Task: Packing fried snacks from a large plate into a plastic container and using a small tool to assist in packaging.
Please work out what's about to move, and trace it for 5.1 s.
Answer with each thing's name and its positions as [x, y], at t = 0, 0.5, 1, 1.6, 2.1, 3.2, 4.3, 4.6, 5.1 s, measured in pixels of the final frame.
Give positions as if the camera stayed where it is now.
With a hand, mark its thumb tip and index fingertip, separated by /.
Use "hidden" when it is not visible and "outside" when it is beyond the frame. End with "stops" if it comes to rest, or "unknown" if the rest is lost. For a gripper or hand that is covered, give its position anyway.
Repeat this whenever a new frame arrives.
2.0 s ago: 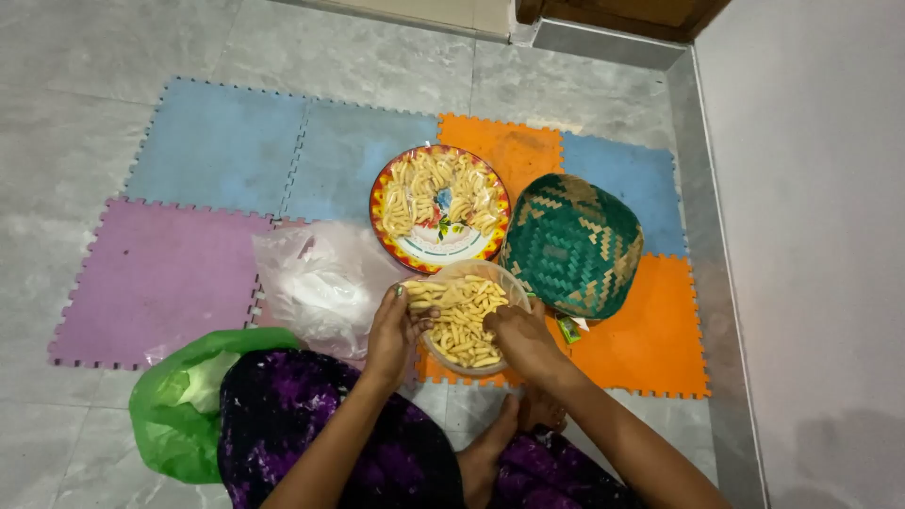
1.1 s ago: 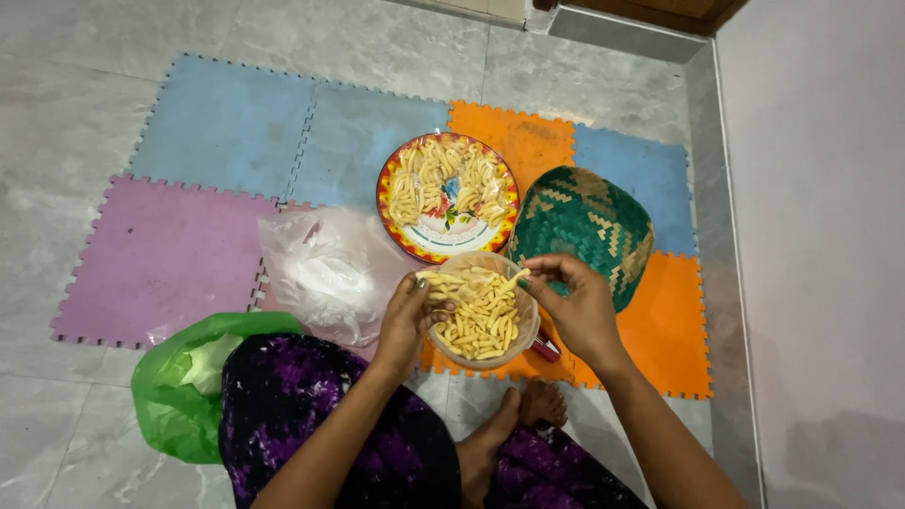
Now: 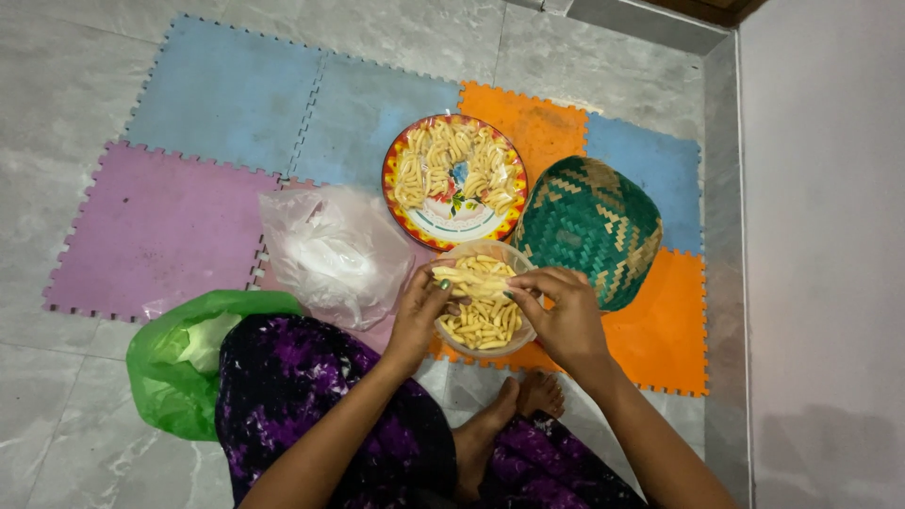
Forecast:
left hand: [447, 282]/[451, 262] [451, 286]/[457, 262] [457, 289]/[462, 265] [456, 291]/[460, 264] [458, 294]/[463, 265] [458, 308]/[461, 270] [468, 309]/[471, 279] stops
right hand: [511, 289]/[507, 282] [518, 284]/[519, 280] [517, 288]/[512, 285] [505, 299]/[507, 300] [507, 299]/[508, 289] [523, 305]/[495, 281] [500, 315]/[492, 283] stops

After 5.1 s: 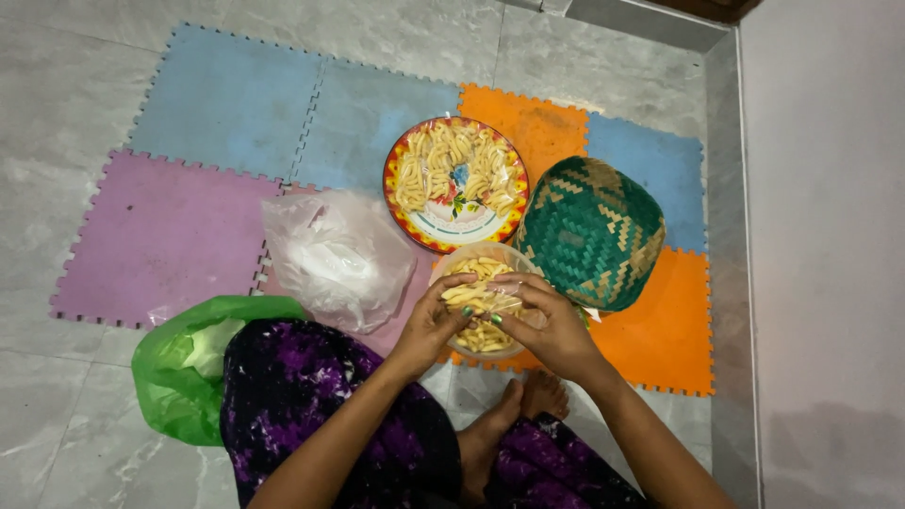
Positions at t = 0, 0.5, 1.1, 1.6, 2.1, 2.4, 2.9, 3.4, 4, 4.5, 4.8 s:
left hand: [469, 312]/[472, 278] [468, 310]/[469, 275] [469, 306]/[469, 270] [473, 308]/[463, 263] [480, 315]/[480, 285] [488, 326]/[490, 293] [489, 309]/[504, 295] [473, 300]/[485, 296] [474, 292]/[479, 292] stops
right hand: [493, 319]/[488, 290] [495, 323]/[485, 308] [496, 327]/[486, 302] [499, 325]/[491, 300] [496, 322]/[483, 290] [512, 305]/[501, 293] [504, 320]/[492, 306] [507, 309]/[510, 315] [503, 301]/[509, 303] [506, 297]/[512, 300] [497, 300]/[503, 274]

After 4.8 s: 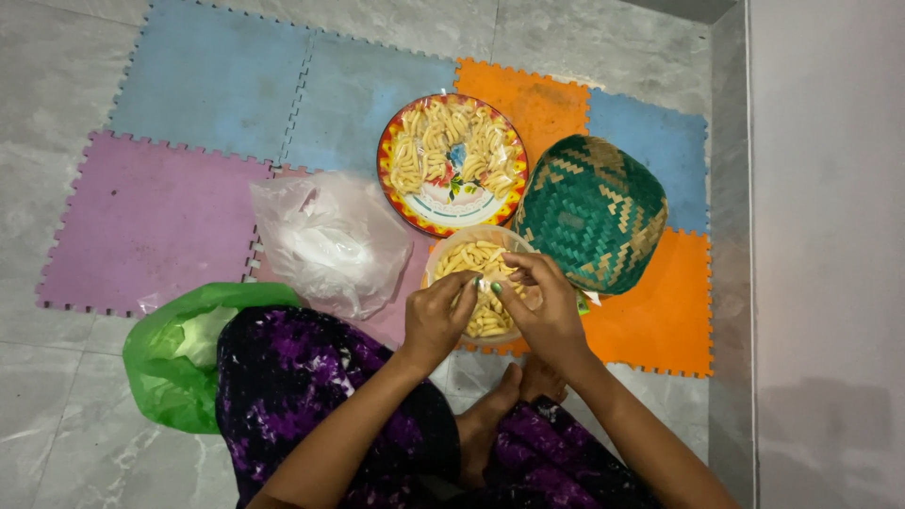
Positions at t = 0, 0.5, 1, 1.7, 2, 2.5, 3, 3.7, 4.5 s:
small clear snack packet: [478, 290] [483, 300] [487, 297] [481, 293] [480, 294] [481, 288] [475, 281] [479, 286] [497, 291]
red stapler: hidden hidden hidden hidden hidden hidden hidden [555, 318] [557, 280]
right hand: [496, 285]/[503, 258] [498, 290]/[496, 284] [502, 283]/[501, 282] [501, 291]/[503, 291] [497, 291]/[511, 301] [508, 295]/[526, 299] [522, 323]/[533, 292] [542, 310]/[556, 297] [535, 309]/[540, 248]

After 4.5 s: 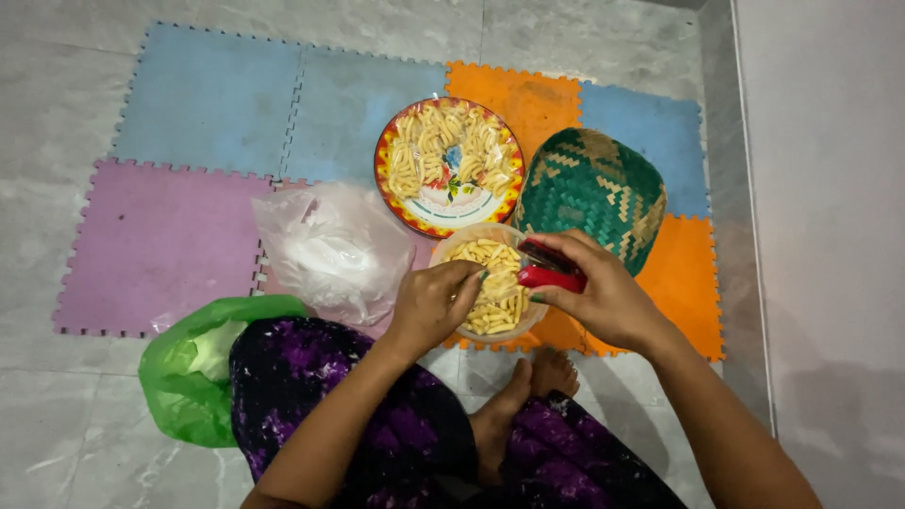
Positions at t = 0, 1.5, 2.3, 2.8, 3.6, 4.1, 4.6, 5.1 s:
small clear snack packet: [492, 286] [493, 296] [480, 279] [484, 291] [492, 301] [492, 306] [487, 306] [491, 294]
red stapler: [550, 270] [528, 290] [562, 314] [541, 306] [545, 302] [534, 303] [546, 297] [538, 302]
left hand: [475, 277]/[482, 270] [488, 291]/[491, 286] [464, 276]/[471, 267] [484, 296]/[491, 275] [485, 284]/[494, 283] [489, 288]/[495, 287] [488, 293]/[496, 280] [478, 280]/[485, 281]
right hand: [530, 301]/[531, 240] [518, 307]/[511, 275] [532, 301]/[529, 274] [504, 307]/[506, 296] [511, 288]/[517, 284] [500, 297]/[504, 293] [511, 293]/[520, 297] [505, 299]/[515, 305]

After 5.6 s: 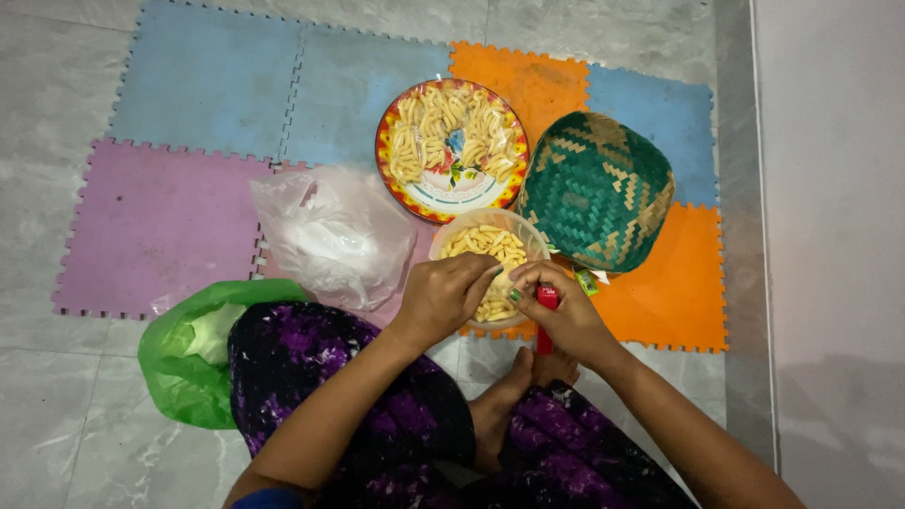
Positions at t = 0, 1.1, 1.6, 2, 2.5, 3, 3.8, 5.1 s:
small clear snack packet: [499, 286] [495, 284] [494, 292] [493, 293] [497, 283] [497, 289] [496, 293] [435, 257]
red stapler: [546, 314] [535, 288] [527, 293] [527, 295] [545, 287] [534, 295] [527, 297] [558, 301]
left hand: [491, 267]/[497, 264] [485, 266]/[489, 264] [491, 275]/[494, 275] [492, 279]/[495, 280] [486, 266]/[485, 268] [492, 269]/[493, 270] [494, 275]/[498, 276] [451, 275]/[449, 235]
right hand: [507, 297]/[513, 293] [513, 315]/[515, 264] [514, 315]/[508, 277] [518, 313]/[510, 280] [532, 314]/[524, 268] [520, 321]/[514, 275] [516, 317]/[510, 286] [572, 272]/[565, 267]

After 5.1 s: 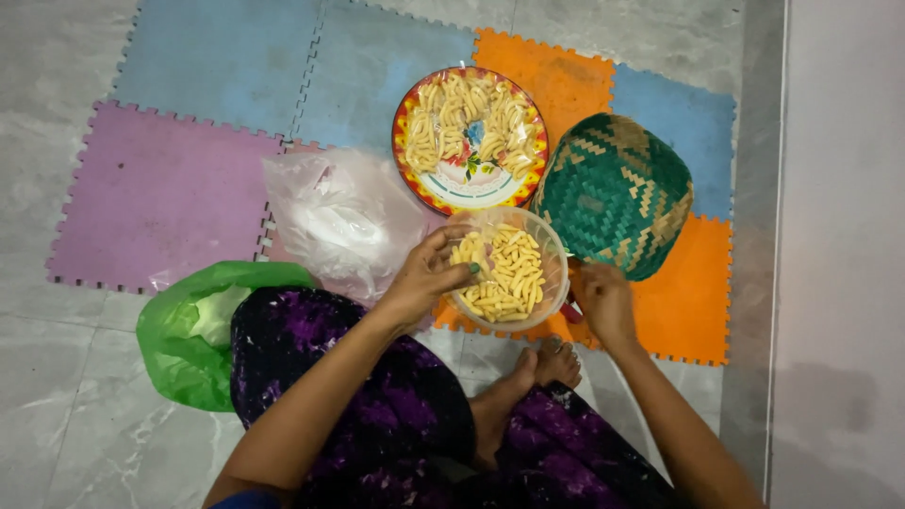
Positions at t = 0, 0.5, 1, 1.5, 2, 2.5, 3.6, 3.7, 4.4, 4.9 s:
small clear snack packet: [471, 254] [452, 145] [474, 125] [482, 107] [481, 113] [435, 145] stops
left hand: [473, 272]/[473, 232] [450, 170]/[442, 153] [468, 147]/[459, 132] [474, 130]/[464, 108] [464, 140]/[459, 105] [374, 197]/[374, 175] [342, 200]/[325, 195] [321, 197]/[312, 196] [303, 203]/[297, 212] [289, 196]/[288, 204]
right hand: [588, 278]/[581, 272] [565, 339]/[554, 332] [613, 350]/[599, 337] [633, 366]/[623, 355] [616, 363]/[604, 351] [566, 359]/[554, 345] [492, 332]/[495, 322] stops

